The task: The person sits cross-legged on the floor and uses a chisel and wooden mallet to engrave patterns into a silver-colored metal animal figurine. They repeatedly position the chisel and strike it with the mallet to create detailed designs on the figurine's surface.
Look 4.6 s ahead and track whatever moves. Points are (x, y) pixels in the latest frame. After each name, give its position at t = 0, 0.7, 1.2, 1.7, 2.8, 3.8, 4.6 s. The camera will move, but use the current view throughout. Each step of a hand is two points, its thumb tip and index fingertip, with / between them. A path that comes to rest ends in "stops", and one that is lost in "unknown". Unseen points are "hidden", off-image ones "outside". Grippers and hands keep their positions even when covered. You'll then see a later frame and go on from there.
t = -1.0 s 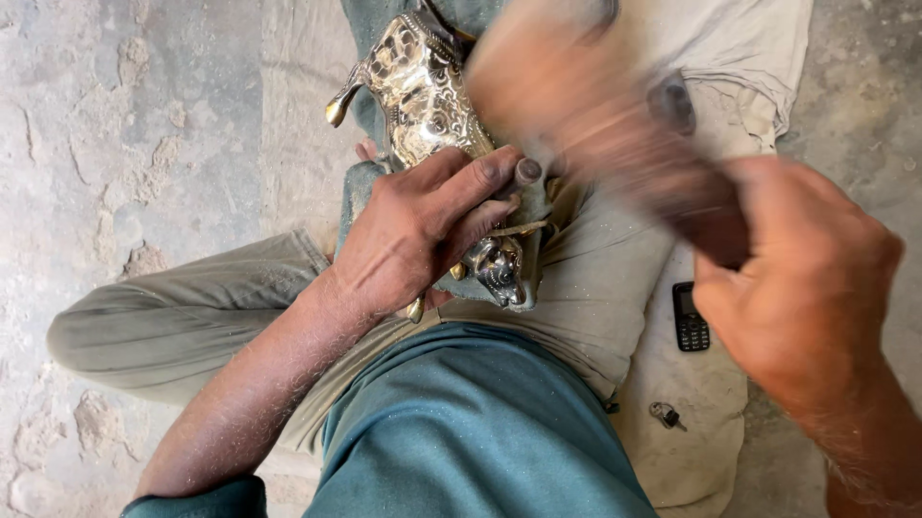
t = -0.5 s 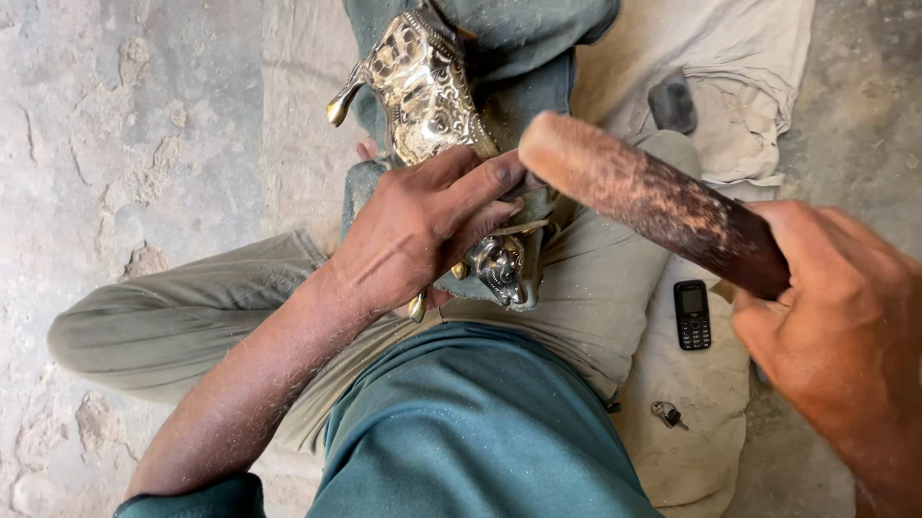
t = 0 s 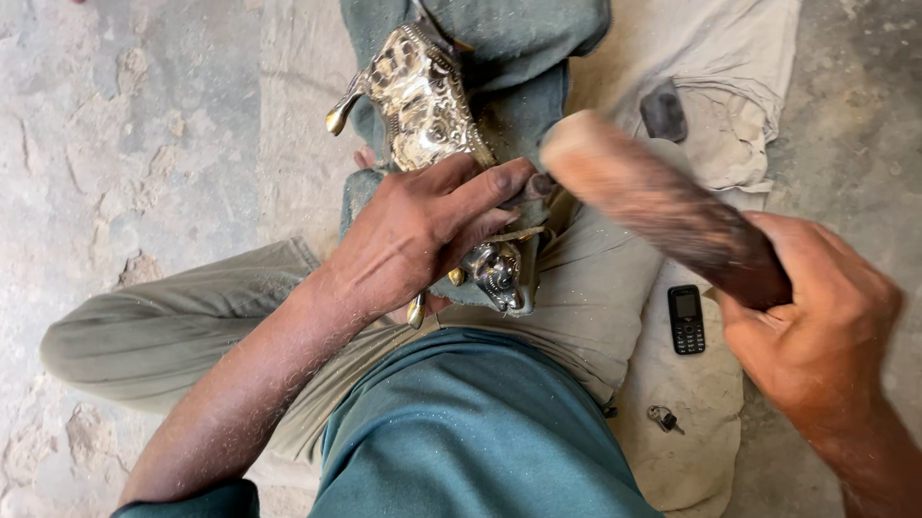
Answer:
wooden mallet: (670, 213) (720, 119) (624, 171) (602, 138) (621, 160) (659, 176) (758, 110)
small metal chisel: (536, 189) (466, 155) (485, 169) (504, 156) (511, 168) (526, 154) (503, 124)
left hand: (507, 223)/(527, 165) (493, 188)/(465, 149) (499, 195)/(493, 140) (495, 198)/(499, 132) (511, 202)/(520, 155) (509, 198)/(519, 140) (508, 168)/(496, 108)
right hand: (725, 275)/(739, 227) (719, 229)/(755, 171) (740, 241)/(749, 180) (703, 231)/(717, 163) (705, 222)/(734, 171) (704, 269)/(718, 219) (746, 208)/(764, 170)

